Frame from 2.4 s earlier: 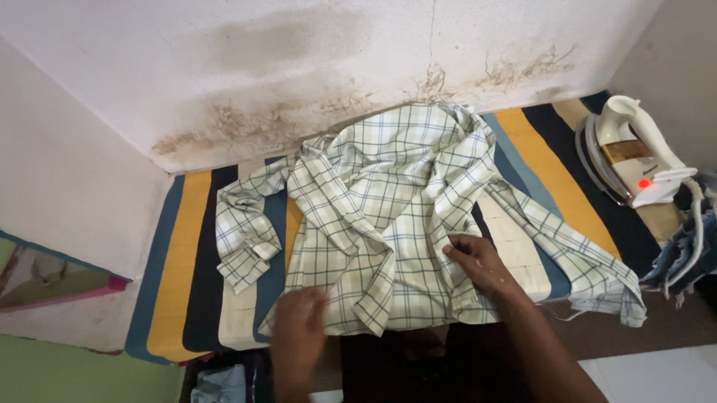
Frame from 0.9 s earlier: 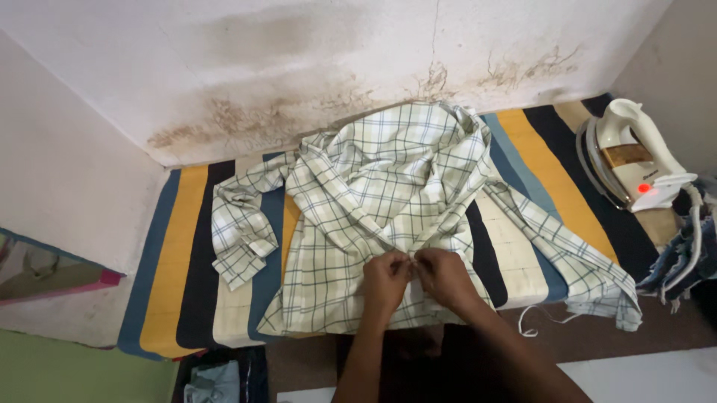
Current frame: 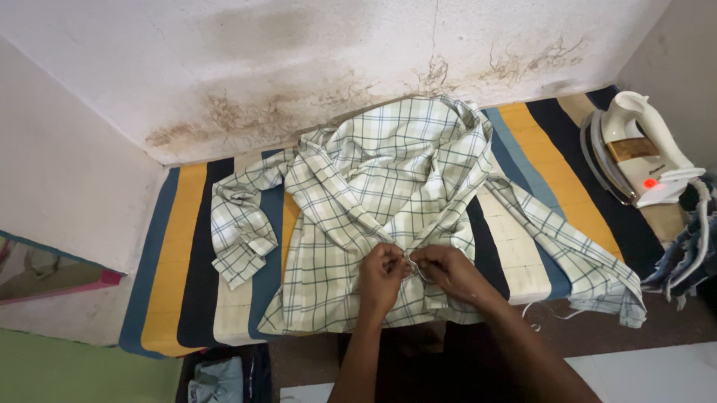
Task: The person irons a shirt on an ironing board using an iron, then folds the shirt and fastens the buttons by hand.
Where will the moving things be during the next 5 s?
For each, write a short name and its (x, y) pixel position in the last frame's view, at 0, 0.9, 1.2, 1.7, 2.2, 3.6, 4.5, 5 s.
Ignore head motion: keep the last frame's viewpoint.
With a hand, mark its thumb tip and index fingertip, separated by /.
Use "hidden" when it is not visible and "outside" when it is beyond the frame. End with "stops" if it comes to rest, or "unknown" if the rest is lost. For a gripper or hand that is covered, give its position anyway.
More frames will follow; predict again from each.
left hand: (405, 259)/(402, 254) (405, 265)/(400, 251) (409, 266)/(400, 253) (407, 271)/(404, 254) (402, 266)/(401, 258) (401, 267)/(389, 261) (382, 352)/(382, 348) (356, 207)/(348, 222)
right hand: (420, 268)/(413, 262) (416, 264)/(412, 257) (415, 261)/(414, 258) (414, 260)/(412, 256) (412, 266)/(410, 260) (414, 270)/(413, 260) (482, 370)/(471, 348) (453, 192)/(472, 191)

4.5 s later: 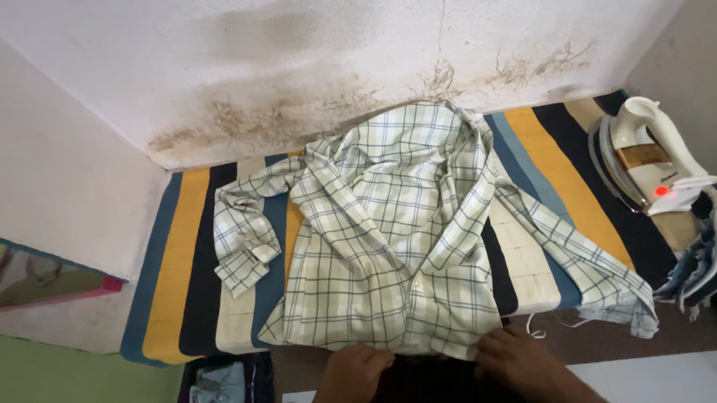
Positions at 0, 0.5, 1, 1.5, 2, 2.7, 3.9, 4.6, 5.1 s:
left hand: (385, 357)/(385, 353) (359, 210)/(350, 225) (388, 197)/(394, 198) (396, 206)/(394, 203) (394, 202)/(391, 201) (393, 202)/(390, 199) (393, 203)/(393, 203) stops
right hand: (487, 375)/(475, 353) (456, 194)/(476, 193) (401, 193)/(403, 179) (409, 206)/(406, 195) (413, 188)/(413, 180) (407, 193)/(408, 193) (400, 198)/(400, 193) (404, 209)/(405, 196) (411, 196)/(410, 184)

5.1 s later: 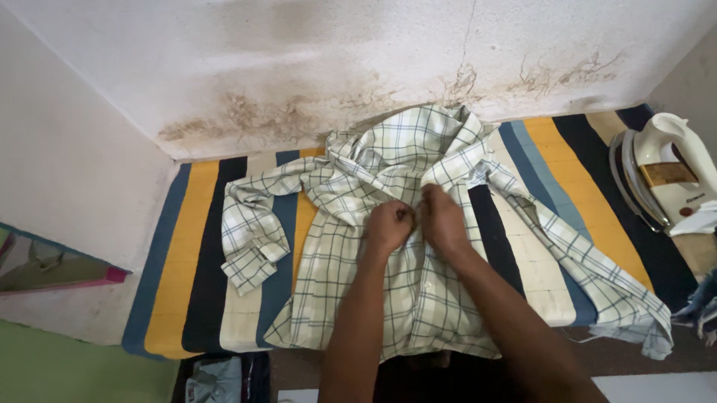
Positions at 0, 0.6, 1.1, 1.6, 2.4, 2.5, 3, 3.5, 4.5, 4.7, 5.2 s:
left hand: (410, 214)/(410, 212) (409, 211)/(409, 211) (408, 210)/(407, 210) (409, 208)/(412, 209) (405, 209)/(403, 206) (405, 209)/(398, 198) (401, 211)/(391, 198) (406, 210)/(395, 201) stops
right hand: (428, 204)/(428, 192) (418, 209)/(426, 196) (421, 208)/(423, 197) (411, 213)/(419, 200) (411, 215)/(417, 200) (411, 216)/(416, 202) (410, 219)/(411, 209) (411, 218)/(417, 216) stops

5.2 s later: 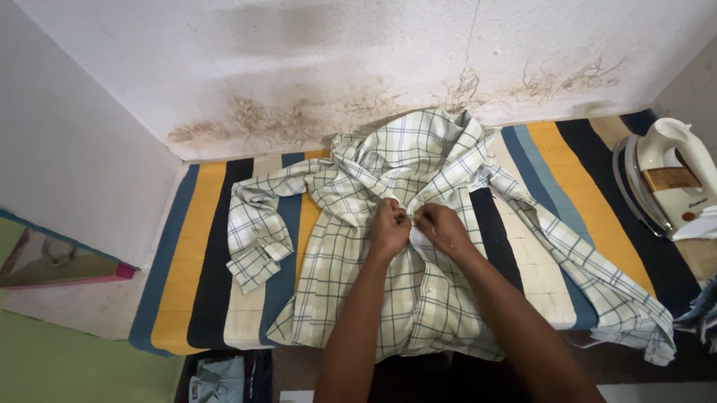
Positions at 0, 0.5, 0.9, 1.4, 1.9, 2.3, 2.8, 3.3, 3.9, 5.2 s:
white and green plaid long-sleeved shirt: (411, 236) (412, 238) (409, 239) (417, 284) (420, 272) (422, 264) (426, 258) (429, 259) (420, 261) (417, 264)
left hand: (408, 219)/(400, 208) (412, 229)/(400, 219) (323, 283)/(301, 285) (320, 357)/(306, 351) (359, 239)/(349, 235) (383, 191)/(375, 187) (424, 190)/(423, 173) (422, 176)/(408, 170) (344, 156)/(330, 139) (402, 218)/(400, 217)
right hand: (417, 219)/(419, 218) (423, 225)/(426, 219) (480, 272)/(491, 268) (551, 382)/(537, 373) (511, 200)/(524, 202) (478, 166)/(485, 168) (497, 142)/(503, 143) (523, 139)/(534, 137) (486, 141)/(492, 128) (436, 203)/(432, 201)

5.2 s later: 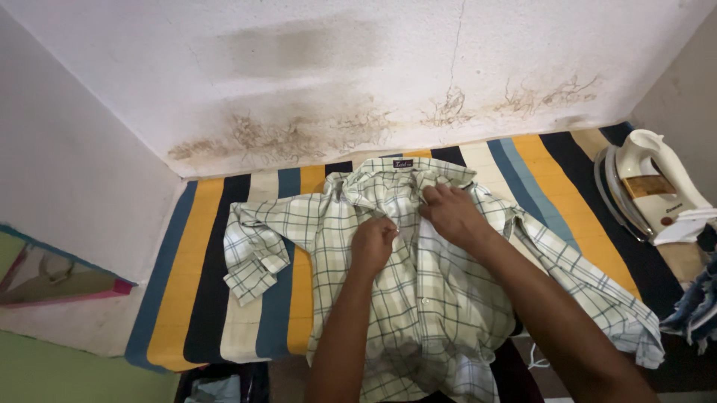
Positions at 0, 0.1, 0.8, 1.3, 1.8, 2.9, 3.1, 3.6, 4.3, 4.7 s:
left hand: (395, 232)/(393, 231) (391, 231)/(392, 230) (393, 232)/(394, 226) (391, 235)/(385, 220) (387, 236)/(380, 223) (389, 239)/(385, 229) (393, 238)/(386, 228) (393, 239)/(393, 226) (394, 236)/(383, 226) (397, 237)/(391, 227)
right hand: (428, 217)/(425, 215) (415, 212)/(410, 207) (407, 233)/(400, 227) (404, 231)/(400, 229) (404, 236)/(392, 231) (401, 232)/(398, 226) (401, 230)/(397, 226) (405, 233)/(399, 228) (399, 237)/(393, 226) (410, 231)/(401, 218)

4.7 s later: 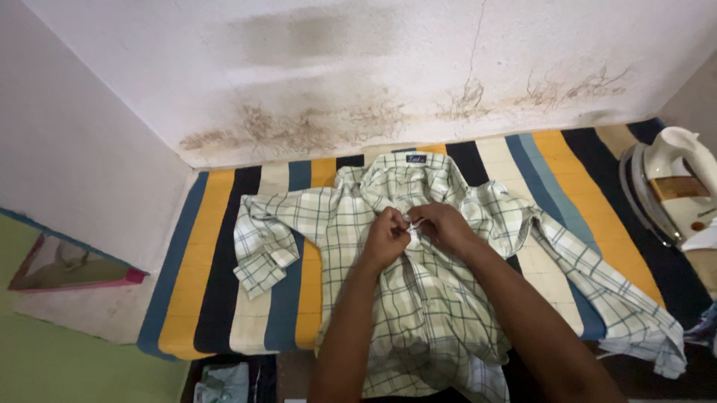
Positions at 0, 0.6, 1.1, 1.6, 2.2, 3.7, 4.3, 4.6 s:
left hand: (407, 233)/(401, 223) (382, 206)/(388, 187) (400, 195)/(388, 177) (401, 197)/(396, 190) (407, 201)/(405, 192) (404, 194)/(404, 187) (406, 195)/(399, 185) (408, 203)/(400, 186)
right hand: (420, 227)/(411, 214) (442, 206)/(433, 195) (440, 195)/(435, 187) (420, 185)/(418, 188) (418, 202)/(406, 197) (415, 195)/(408, 187) stops

